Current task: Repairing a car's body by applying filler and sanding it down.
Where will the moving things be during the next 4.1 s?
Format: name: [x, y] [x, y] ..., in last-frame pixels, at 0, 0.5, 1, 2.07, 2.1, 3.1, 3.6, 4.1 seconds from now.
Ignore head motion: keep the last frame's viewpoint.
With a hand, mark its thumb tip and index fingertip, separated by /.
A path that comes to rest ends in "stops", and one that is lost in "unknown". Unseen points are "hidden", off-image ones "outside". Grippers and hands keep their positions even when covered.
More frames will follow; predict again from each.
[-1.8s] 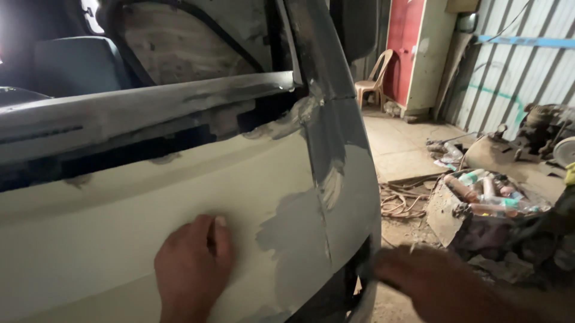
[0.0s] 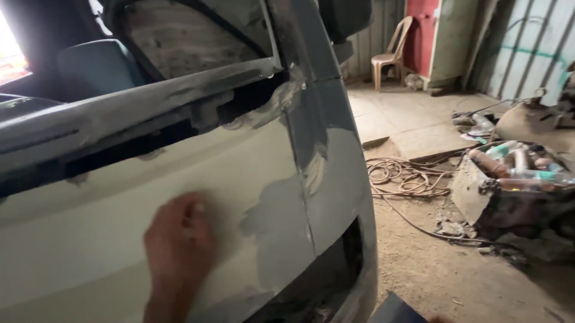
dark flat putty spreader: hidden hidden [382, 285] [358, 251] [363, 253] [348, 243] [351, 240] [373, 246]
left hand: [200, 214]/[201, 203] [168, 225]/[165, 219] [173, 230]/[168, 224] [202, 211]/[197, 210] [202, 211]/[197, 210] [190, 216]/[181, 211] [196, 214]/[190, 217] [192, 218]/[182, 220]

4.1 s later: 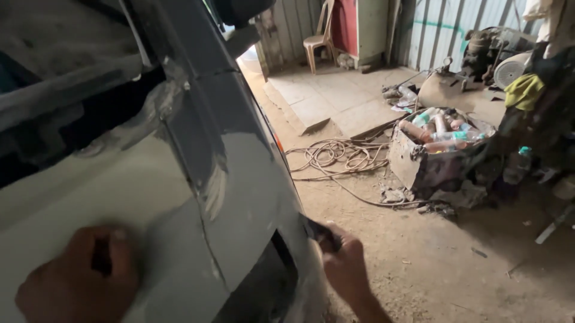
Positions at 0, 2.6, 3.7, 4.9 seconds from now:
dark flat putty spreader: [318, 231] outside outside hidden
left hand: [113, 240]/[101, 245] outside outside unknown
right hand: [323, 240]/[316, 230] outside outside unknown

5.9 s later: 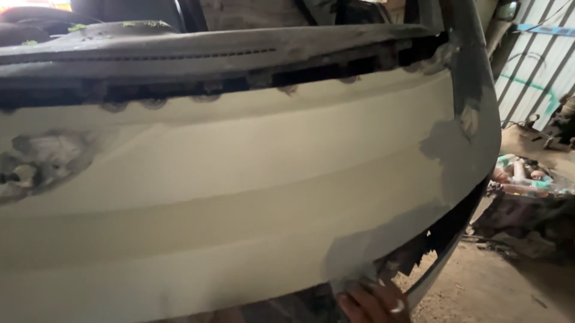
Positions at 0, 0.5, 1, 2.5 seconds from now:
dark flat putty spreader: [352, 280] [356, 281] [355, 282] [403, 264]
left hand: [261, 290]/[255, 277] [273, 221]/[267, 205] [267, 224]/[260, 211] [300, 193]/[291, 172]
right hand: [347, 306]/[349, 296] [357, 312]/[349, 288] [359, 320]/[350, 289] [422, 306]/[405, 266]

